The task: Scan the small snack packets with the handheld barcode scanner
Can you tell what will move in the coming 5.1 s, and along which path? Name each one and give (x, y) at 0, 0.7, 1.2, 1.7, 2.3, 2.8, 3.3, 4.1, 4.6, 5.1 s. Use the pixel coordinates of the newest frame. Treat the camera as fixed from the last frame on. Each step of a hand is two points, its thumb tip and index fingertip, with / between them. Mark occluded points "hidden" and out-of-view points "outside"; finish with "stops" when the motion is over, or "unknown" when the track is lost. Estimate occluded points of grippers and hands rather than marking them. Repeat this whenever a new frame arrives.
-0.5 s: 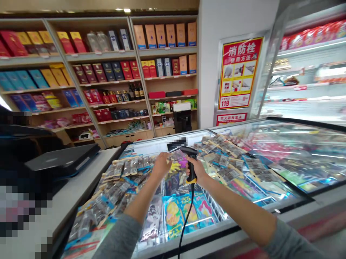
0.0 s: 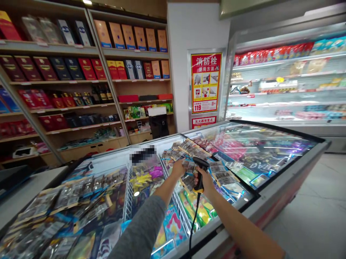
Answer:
black and yellow barcode scanner: (200, 171) (152, 179) (136, 196) (137, 197) (138, 194) (124, 203) (88, 223) (200, 179) (180, 166) (173, 166)
small blue-edged snack packet: (188, 166) (134, 180) (119, 184) (120, 183) (117, 186) (105, 190) (63, 205) hidden hidden hidden
small tan-edged snack packet: hidden hidden hidden hidden hidden hidden hidden (186, 173) (171, 169) (152, 173)
left hand: (187, 168)/(187, 164) (135, 179)/(132, 178) (120, 186)/(117, 186) (121, 187)/(118, 186) (120, 187)/(117, 185) (110, 191)/(108, 185) (69, 219)/(74, 205) (191, 185)/(185, 168) (171, 169)/(169, 164) unknown
right hand: (195, 166)/(199, 170) (146, 179)/(151, 180) (132, 210)/(137, 208) (132, 212)/(136, 211) (132, 208)/(139, 208) (113, 203)/(122, 202) (81, 220)/(87, 222) (193, 175)/(198, 179) (176, 163)/(180, 167) (167, 167)/(171, 169)

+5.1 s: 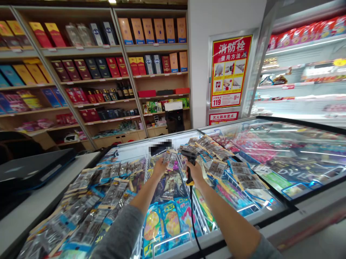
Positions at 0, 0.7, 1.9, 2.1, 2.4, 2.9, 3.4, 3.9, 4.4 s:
black and yellow barcode scanner: (190, 160) (158, 178) (148, 175) (146, 175) (189, 162) (195, 161) (167, 174) (166, 177) (134, 177)
small tan-edged snack packet: (168, 165) (140, 168) (91, 173) hidden hidden hidden hidden hidden hidden
small tan-edged snack packet: hidden hidden hidden hidden hidden hidden (151, 164) (149, 165) (118, 163)
right hand: (184, 160)/(188, 163) (156, 190)/(160, 189) unknown

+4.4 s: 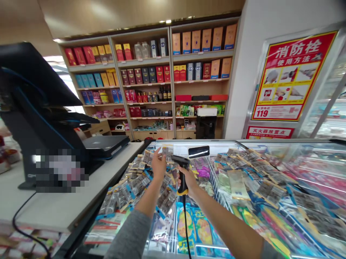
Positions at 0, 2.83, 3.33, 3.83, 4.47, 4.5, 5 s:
black and yellow barcode scanner: (182, 170) hidden (208, 178) (178, 168) (205, 167) (211, 167) (244, 167)
small clear snack packet: hidden (188, 162) (174, 156) (160, 149) hidden hidden hidden
left hand: (165, 156)/(163, 150) (190, 165)/(190, 163) unknown

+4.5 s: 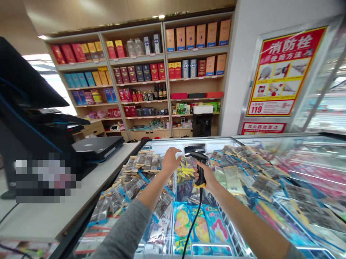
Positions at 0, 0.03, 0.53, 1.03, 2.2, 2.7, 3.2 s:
black and yellow barcode scanner: (200, 165) (206, 165) (239, 163) (236, 163) (203, 176) (204, 176) (208, 175)
small clear snack packet: hidden hidden (220, 155) (217, 155) (185, 162) stops
left hand: (180, 156)/(182, 152) (184, 157)/(186, 153) (215, 155)/(215, 151) (214, 156)/(211, 154) (187, 163)/(185, 160) stops
right hand: (196, 162)/(197, 164) (202, 161)/(203, 164) (235, 157)/(237, 161) (233, 158)/(234, 161) (200, 185)/(203, 187) (200, 186)/(204, 186) (202, 174)/(205, 176)

